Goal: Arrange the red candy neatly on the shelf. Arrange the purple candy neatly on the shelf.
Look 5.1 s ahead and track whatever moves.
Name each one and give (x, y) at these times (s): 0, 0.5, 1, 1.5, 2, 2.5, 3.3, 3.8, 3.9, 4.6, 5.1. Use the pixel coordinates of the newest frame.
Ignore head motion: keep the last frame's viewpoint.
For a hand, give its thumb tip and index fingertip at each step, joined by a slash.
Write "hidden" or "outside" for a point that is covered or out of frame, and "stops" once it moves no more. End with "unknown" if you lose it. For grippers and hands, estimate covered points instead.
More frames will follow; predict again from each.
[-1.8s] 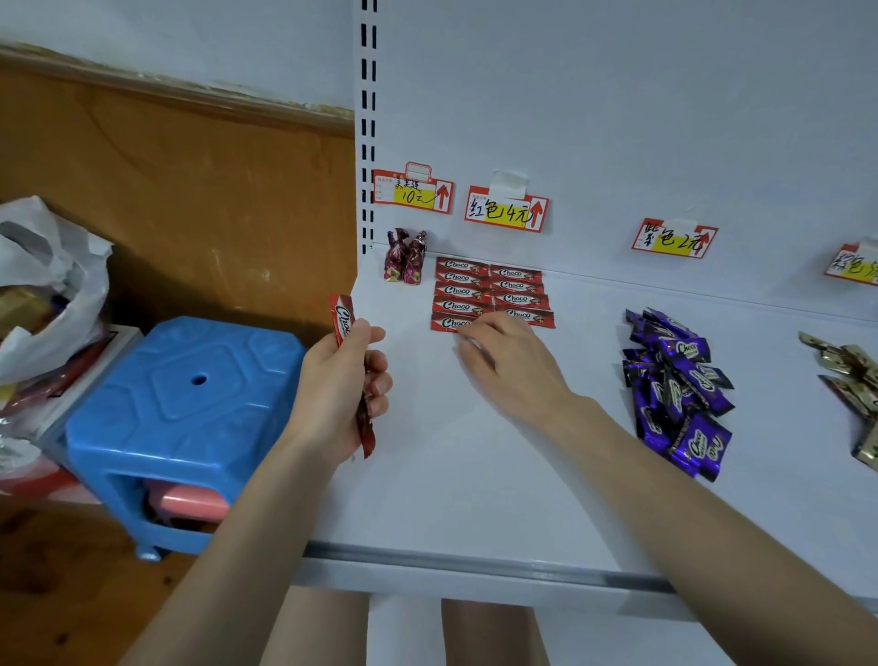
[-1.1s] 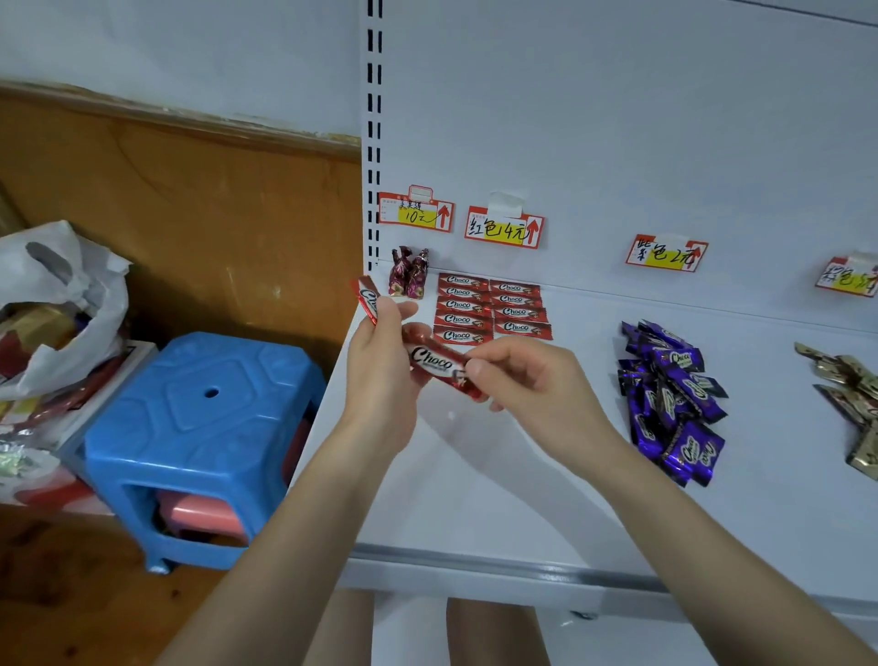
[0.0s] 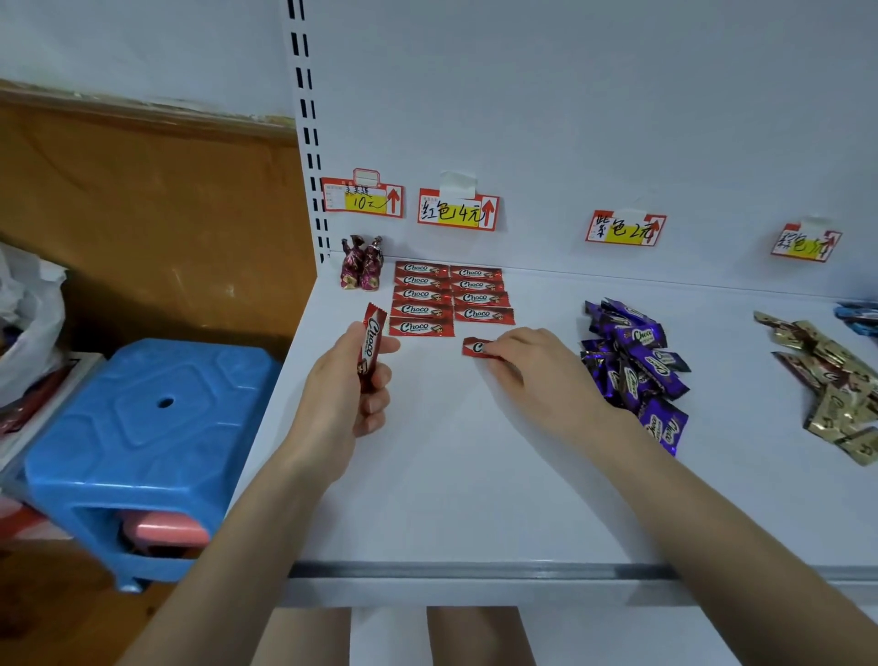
red Choco candy bar: (487, 349) (481, 330) stops
red Choco candy bar: (370, 345) (360, 347) (368, 348) (387, 358) (428, 361) (416, 358) (417, 346) stops
left hand: (357, 322)/(401, 342) (347, 322)/(394, 340) (353, 319)/(401, 334) (374, 338)/(402, 334) (373, 352)/(383, 354) (381, 391)/(366, 360) (380, 390)/(366, 358) (378, 388)/(364, 361) (375, 385)/(363, 364) (684, 457)/(623, 358) (661, 410)/(591, 321)
right hand: (490, 351)/(476, 345) (486, 339)/(475, 325) (484, 326)/(470, 324) (402, 370)/(393, 357) (430, 371)/(424, 347) (426, 369)/(421, 360) (426, 356)/(423, 353) (432, 353)/(424, 345) (450, 356)/(443, 350) (656, 323)/(645, 311) (608, 312)/(585, 309)

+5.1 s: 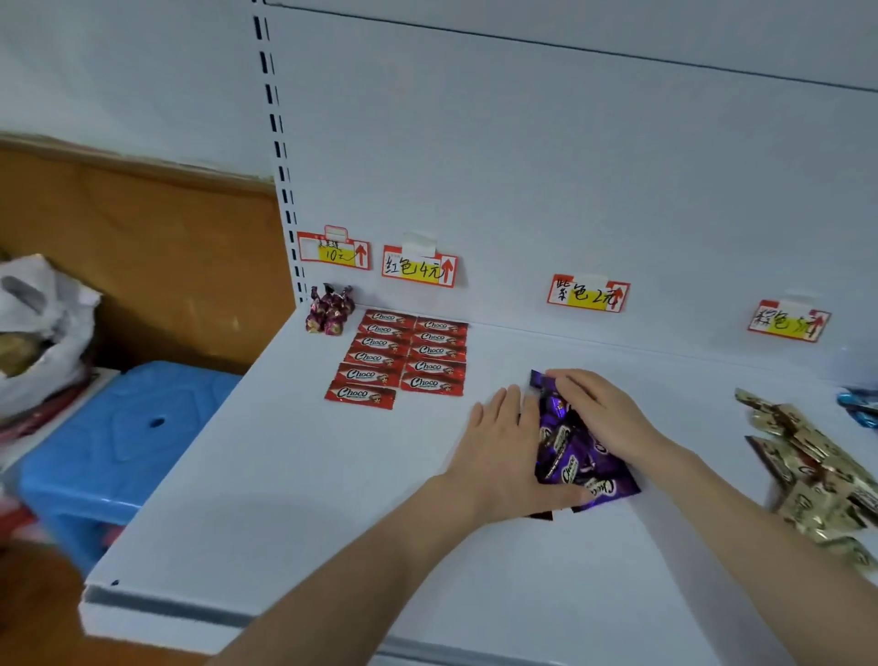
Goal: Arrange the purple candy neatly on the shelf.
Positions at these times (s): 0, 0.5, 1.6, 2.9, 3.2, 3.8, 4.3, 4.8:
bunch of purple Choco candies: (573, 446) (573, 475) (472, 427) (457, 395) (460, 402) (453, 404) (467, 397) (508, 422)
purple Choco candy packet: hidden hidden (548, 441) (534, 363) (525, 351) (505, 336) stops
left hand: (591, 487)/(535, 384) (604, 545)/(543, 394) (503, 414)/(475, 395) (481, 366)/(467, 359) (484, 374)/(473, 367) (474, 375)/(461, 367) (487, 368)/(472, 356) (536, 380)/(514, 371)
right hand: (557, 377)/(540, 371) (597, 426)/(577, 424) (547, 432)/(541, 428) (541, 358)/(536, 338) (529, 358)/(520, 349) (513, 345)/(506, 336) (525, 334)/(512, 331) (546, 441)/(552, 435)

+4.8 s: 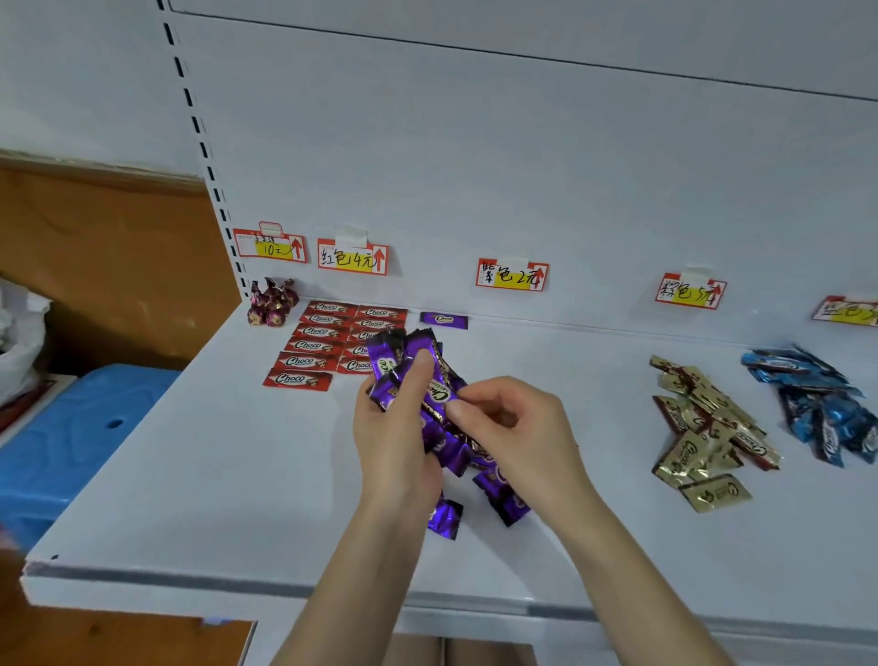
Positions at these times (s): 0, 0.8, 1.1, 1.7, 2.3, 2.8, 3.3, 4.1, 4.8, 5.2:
bunch of purple Choco candies: (416, 391) (409, 380) (394, 376) (384, 373) (386, 368) (380, 373) (397, 365) (391, 364) (401, 395) (378, 394)
purple Choco candy packet: (442, 395) (510, 342) (506, 329) (490, 324) stops
purple Choco candy packet: hidden hidden hidden hidden (422, 381) (457, 364) (541, 332) stops
purple Choco candy packet: hidden hidden hidden hidden hidden hidden hidden hidden (451, 451) (469, 434)
left hand: (434, 352)/(422, 347) (432, 350)/(419, 340) (413, 341)/(399, 335) (400, 340)/(393, 338) (399, 334)/(385, 334) (391, 338)/(362, 343) (412, 334)/(393, 331) (412, 334)/(395, 329) (421, 369)/(404, 360) (400, 367)/(385, 358)
right hand: (442, 404)/(446, 399) (510, 339)/(520, 325) (505, 324)/(520, 319) (488, 331)/(487, 325) (451, 345)/(451, 355) (473, 372)/(467, 374) (559, 321)/(556, 328) (539, 330)/(538, 320) (443, 472)/(456, 446) (488, 451)/(487, 436)

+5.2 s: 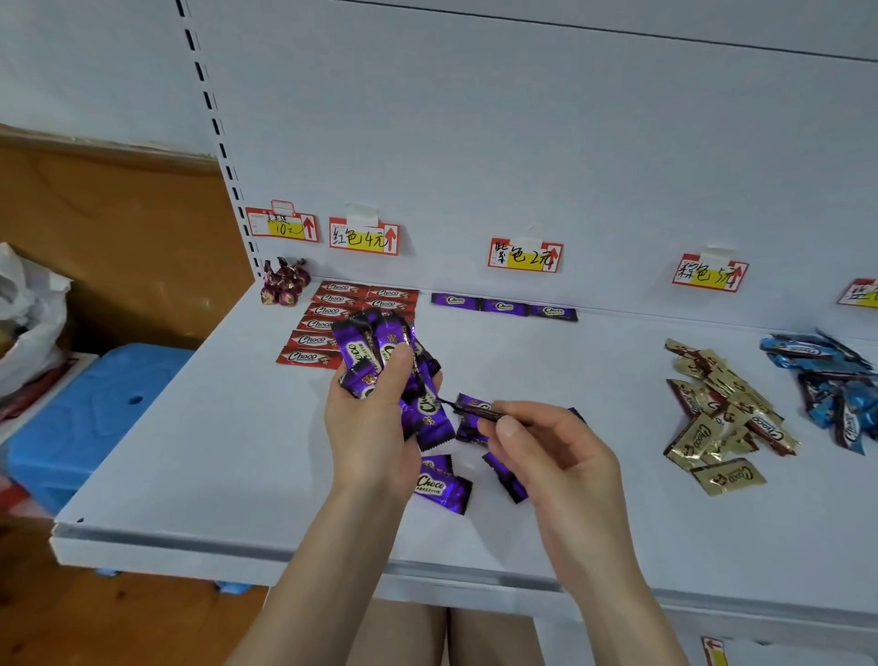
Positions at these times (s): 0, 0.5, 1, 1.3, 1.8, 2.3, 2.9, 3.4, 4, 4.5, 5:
bunch of purple Choco candies: (388, 371) (403, 379) (355, 375) (358, 375) (357, 376) (380, 368) (386, 364) (380, 366) (375, 361) (381, 366) (421, 369)
purple Choco candy packet: (479, 409) (471, 379) (449, 319) (448, 317) stops
purple Choco candy packet: hidden hidden hidden hidden hidden (423, 398) (480, 414) (513, 338) (504, 322) stops
left hand: (410, 344)/(396, 336) (432, 357)/(426, 348) (373, 352)/(367, 346) (377, 353)/(373, 348) (376, 353)/(370, 348) (397, 343)/(394, 334) (408, 347)/(387, 328) (403, 345)/(384, 333) (394, 341)/(376, 333) (402, 350)/(386, 340) (442, 361)/(441, 348)
right hand: (498, 427)/(497, 412) (475, 402)/(481, 384) (457, 321)/(449, 318) (454, 319)/(445, 314) (454, 316)/(449, 309) (427, 402)/(430, 396) (472, 401)/(465, 379) (524, 320)/(531, 315) (498, 330)/(499, 317) (497, 331)/(495, 310) (462, 335)/(459, 325)

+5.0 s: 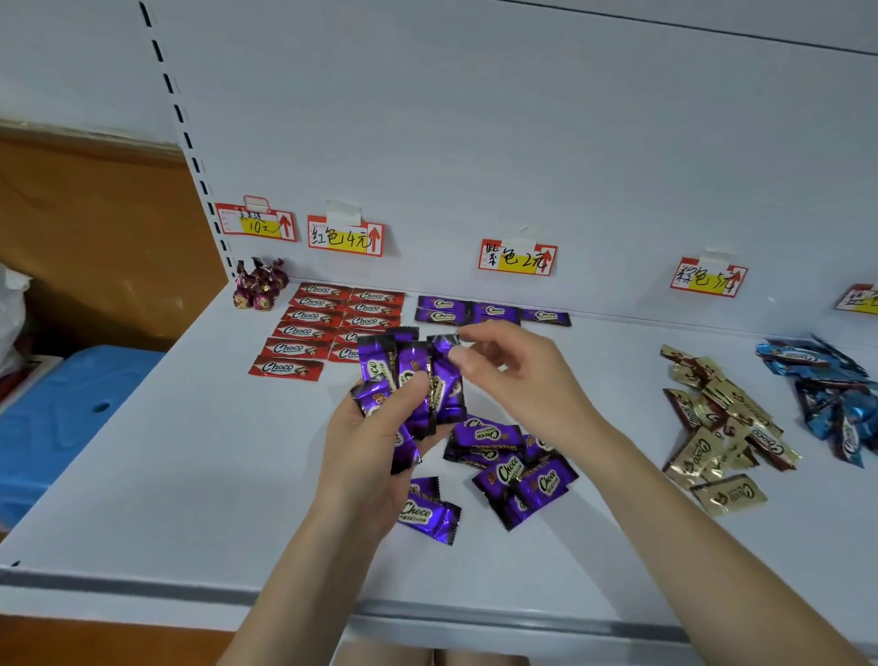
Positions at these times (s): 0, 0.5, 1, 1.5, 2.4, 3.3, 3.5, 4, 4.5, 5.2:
bunch of purple Choco candies: (405, 387) (415, 392) (418, 374) (420, 371) (400, 383) (346, 384) (346, 385) (356, 386) (386, 388) (404, 394)
purple Choco candy packet: (446, 371) (511, 364) (556, 335) (546, 330) stops
purple Choco candy packet: hidden (457, 387) (453, 372) (454, 370) (471, 376) (435, 341) (434, 334) stops
purple Choco candy packet: hidden hidden hidden hidden hidden hidden hidden (375, 381) (430, 385) (521, 348)
left hand: (428, 379)/(427, 363) (441, 378)/(432, 366) (443, 359)/(429, 351) (447, 358)/(432, 349) (433, 375)/(427, 358) (375, 371)/(367, 358) (374, 373)/(366, 360) (366, 370)/(364, 361) (416, 377)/(421, 363) (425, 374)/(428, 376)
right hand: (450, 349)/(447, 338) (525, 365)/(534, 331) (566, 330)/(566, 321) (555, 329)/(545, 326) (477, 364)/(486, 345) (441, 345)/(431, 333) (438, 339)/(430, 327) (434, 335)/(430, 321) (424, 355)/(429, 359) (515, 333)/(512, 332)

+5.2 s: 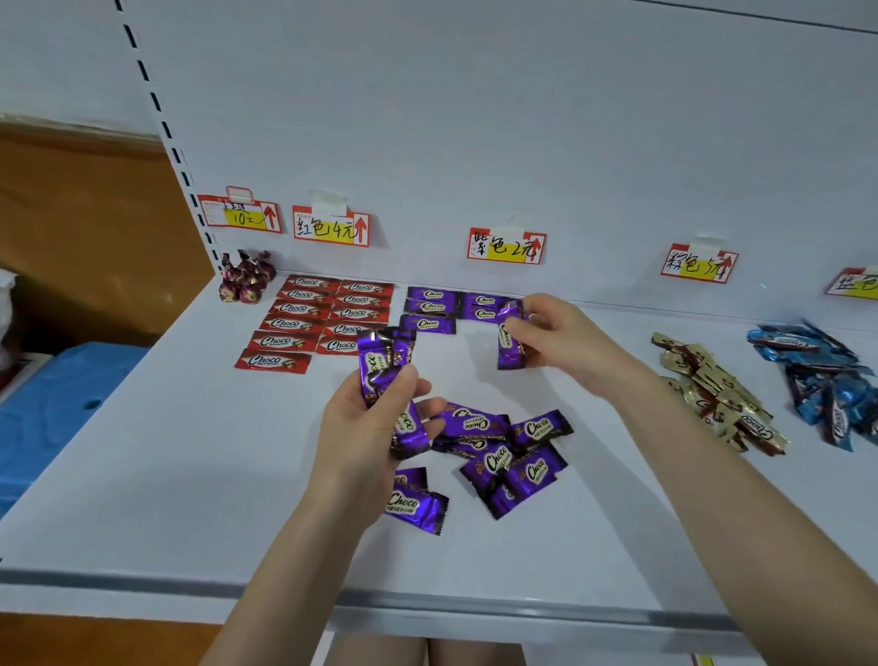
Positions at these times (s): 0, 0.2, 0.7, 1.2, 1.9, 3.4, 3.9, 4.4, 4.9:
bunch of purple Choco candies: (390, 384) (386, 384) (378, 384) (375, 386) (380, 372) (411, 375) (407, 378) (410, 377) (374, 377)
purple Choco candy packet: (510, 338) (502, 346) (487, 334) stops
purple Choco candy packet: hidden hidden hidden hidden (403, 387) (543, 335) (542, 332) (538, 335) (532, 340)
left hand: (410, 364)/(414, 367) (407, 363)/(412, 367) (398, 361)/(400, 364) (388, 361)/(395, 363) (406, 365)/(411, 349) (409, 364)/(417, 362) (409, 367)/(414, 366) (406, 368)/(417, 365) (372, 366)/(382, 366)
right hand: (503, 322)/(501, 321) (490, 337)/(485, 317) (482, 342)/(480, 330) (477, 339)/(474, 322) (454, 356)/(451, 356) (540, 340)/(530, 331) (534, 337)/(527, 325) (497, 335)/(484, 336) (438, 374)/(433, 370)

